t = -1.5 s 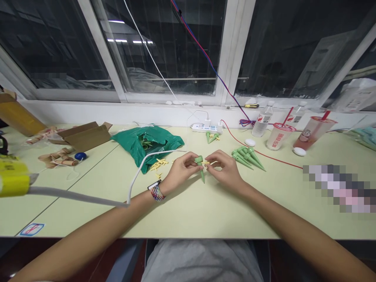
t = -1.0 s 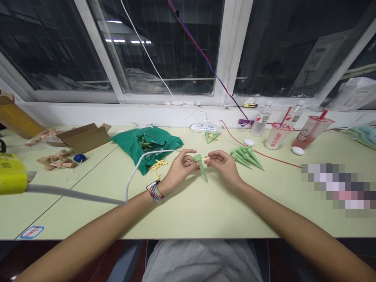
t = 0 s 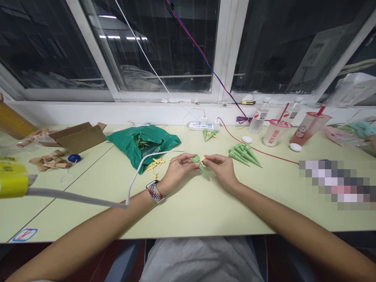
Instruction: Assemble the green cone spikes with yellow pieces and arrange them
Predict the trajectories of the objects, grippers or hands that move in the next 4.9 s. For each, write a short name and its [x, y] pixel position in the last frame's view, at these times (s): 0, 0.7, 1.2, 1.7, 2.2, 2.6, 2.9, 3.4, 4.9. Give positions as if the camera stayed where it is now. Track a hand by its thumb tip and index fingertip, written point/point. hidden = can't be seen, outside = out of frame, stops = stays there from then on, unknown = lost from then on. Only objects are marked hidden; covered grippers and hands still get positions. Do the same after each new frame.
green cone spike: [201, 166] [203, 166] [197, 162] [176, 148] [176, 148] [178, 149] [184, 155] [187, 159] [190, 163]
yellow plastic piece: [203, 159] [203, 159] [202, 158] [181, 143] [182, 142] [183, 144] [189, 150] [193, 155] [195, 158]
small yellow pin: hidden hidden hidden hidden [176, 169] [180, 176] [204, 156] [201, 157] [198, 159]
left hand: [201, 164]/[198, 157] [202, 164]/[198, 157] [198, 158]/[197, 151] [176, 141]/[178, 130] [176, 142]/[179, 131] [178, 143]/[182, 135] [188, 149]/[187, 143] [195, 156]/[191, 149] [197, 160]/[194, 152]
right hand: [204, 161]/[203, 158] [204, 161]/[203, 159] [200, 161]/[201, 157] [180, 179]/[173, 171] [181, 178]/[173, 175] [182, 177]/[179, 177] [203, 158]/[201, 155] stops

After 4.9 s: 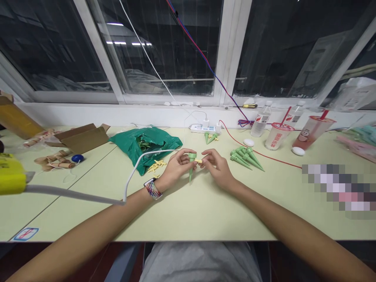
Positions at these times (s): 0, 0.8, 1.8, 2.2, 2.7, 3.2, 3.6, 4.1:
left hand: [199, 163]/[196, 154] [198, 161]/[195, 153] [200, 165]/[198, 156] [200, 167]/[201, 162] [199, 167]/[200, 162] [199, 167]/[200, 161] stops
right hand: [203, 160]/[202, 158] [200, 163]/[200, 161] [201, 160]/[206, 170] [200, 169]/[205, 174] [200, 168]/[204, 172] [200, 167]/[203, 170] [202, 163]/[205, 172] [200, 164]/[202, 174]

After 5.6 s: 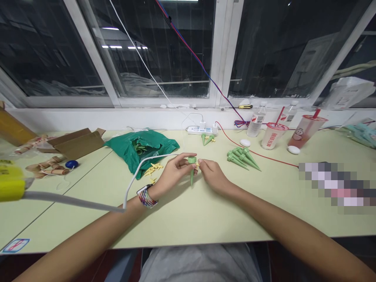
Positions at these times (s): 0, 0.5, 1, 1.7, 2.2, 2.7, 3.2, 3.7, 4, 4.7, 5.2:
green cone spike: [192, 168] [195, 171] [195, 172] [191, 170] [211, 147] [212, 144] [213, 144] [212, 143] stops
yellow plastic piece: [197, 166] [199, 167] [198, 166] [197, 168] [216, 146] stops
left hand: [197, 165]/[198, 156] [196, 166]/[200, 161] [196, 166]/[197, 157] [197, 164]/[197, 154] [195, 167]/[197, 158] [198, 169]/[202, 166] stops
right hand: [198, 158]/[201, 171] [199, 162]/[201, 173] [199, 161]/[200, 173] [197, 160]/[199, 163] [218, 140]/[217, 144] [222, 140]/[220, 141] [222, 145]/[219, 140] [222, 143]/[219, 139] [221, 143]/[218, 139] [221, 144]/[219, 137] [233, 148]/[231, 145]

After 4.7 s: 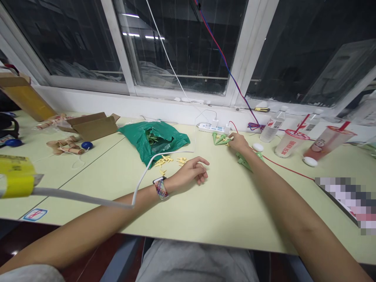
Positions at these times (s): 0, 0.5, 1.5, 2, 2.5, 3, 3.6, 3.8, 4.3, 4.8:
green cone spike: hidden hidden [238, 160] [202, 159] [184, 145] [186, 144] [201, 161] [205, 163] [206, 166] [205, 168]
yellow plastic piece: hidden hidden hidden hidden [163, 173] [182, 172] [209, 171] [213, 165] stops
left hand: [208, 170]/[209, 165] [209, 169]/[209, 166] [210, 170]/[211, 166] [199, 150]/[200, 146] [185, 134]/[188, 127] [186, 135]/[186, 125] [200, 152]/[195, 135] [203, 156]/[207, 146] [206, 161]/[208, 149] [204, 163]/[208, 154]
right hand: [231, 144]/[229, 138] [244, 150]/[242, 147] [238, 165]/[236, 158] [198, 155]/[203, 152] [173, 175]/[174, 181] [171, 186]/[167, 190] [213, 172]/[212, 171] [216, 165]/[216, 163] [216, 166]/[215, 163] [214, 168]/[215, 165]

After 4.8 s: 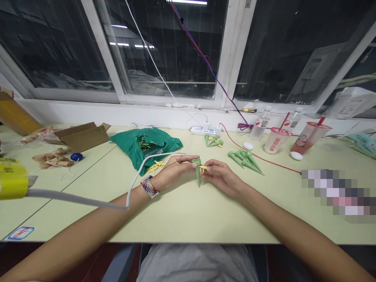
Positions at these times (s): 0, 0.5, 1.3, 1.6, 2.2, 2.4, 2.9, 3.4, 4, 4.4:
green cone spike: [198, 170] [201, 170] [202, 172] [202, 173] [203, 174] [202, 175] [202, 174] [201, 172] [179, 152] [183, 157]
yellow plastic piece: [203, 168] [205, 164] [205, 166] [205, 166] [205, 168] [204, 168] [204, 167] [204, 167] [184, 149] [189, 155]
small yellow pin: hidden hidden hidden hidden hidden hidden hidden hidden [179, 171] [197, 166]
left hand: [197, 166]/[200, 157] [198, 164]/[201, 156] [199, 169]/[201, 160] [198, 169]/[200, 161] [199, 170]/[201, 161] [199, 170]/[200, 162] [199, 170]/[202, 162] [199, 169]/[202, 164] [180, 146]/[186, 138] [186, 152]/[189, 145]
right hand: [206, 169]/[207, 167] [209, 165]/[209, 163] [208, 166]/[208, 166] [207, 166]/[206, 166] [207, 168]/[209, 169] [207, 168]/[209, 169] [207, 167]/[208, 168] [207, 166]/[206, 167] [181, 174]/[178, 171] [198, 168]/[196, 167]

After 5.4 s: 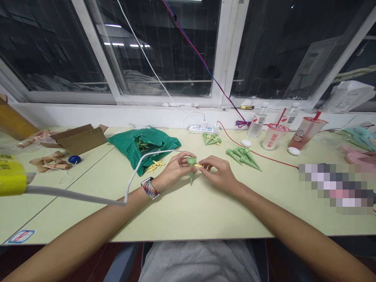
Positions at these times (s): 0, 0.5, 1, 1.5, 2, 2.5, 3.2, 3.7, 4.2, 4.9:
green cone spike: [192, 168] [191, 168] [190, 175] [192, 172] [192, 174] [192, 173] [192, 173] [189, 177] [193, 172] [194, 167]
yellow plastic piece: [197, 165] [196, 165] [195, 170] [197, 167] [197, 169] [198, 168] [198, 168] [197, 174] [199, 169] [199, 169]
left hand: [199, 169]/[196, 158] [198, 168]/[195, 159] [196, 172]/[197, 169] [197, 170]/[198, 164] [197, 171]/[199, 162] [197, 170]/[198, 162] [198, 171]/[198, 165] [196, 173]/[196, 171] [203, 171]/[199, 162] [197, 174]/[200, 163]
right hand: [201, 168]/[198, 166] [201, 168]/[196, 166] [203, 171]/[195, 174] [203, 167]/[202, 169] [203, 171]/[203, 170] [207, 161]/[204, 167] [203, 171]/[202, 172] [203, 177]/[205, 183] [201, 162]/[204, 176] [200, 165]/[203, 172]

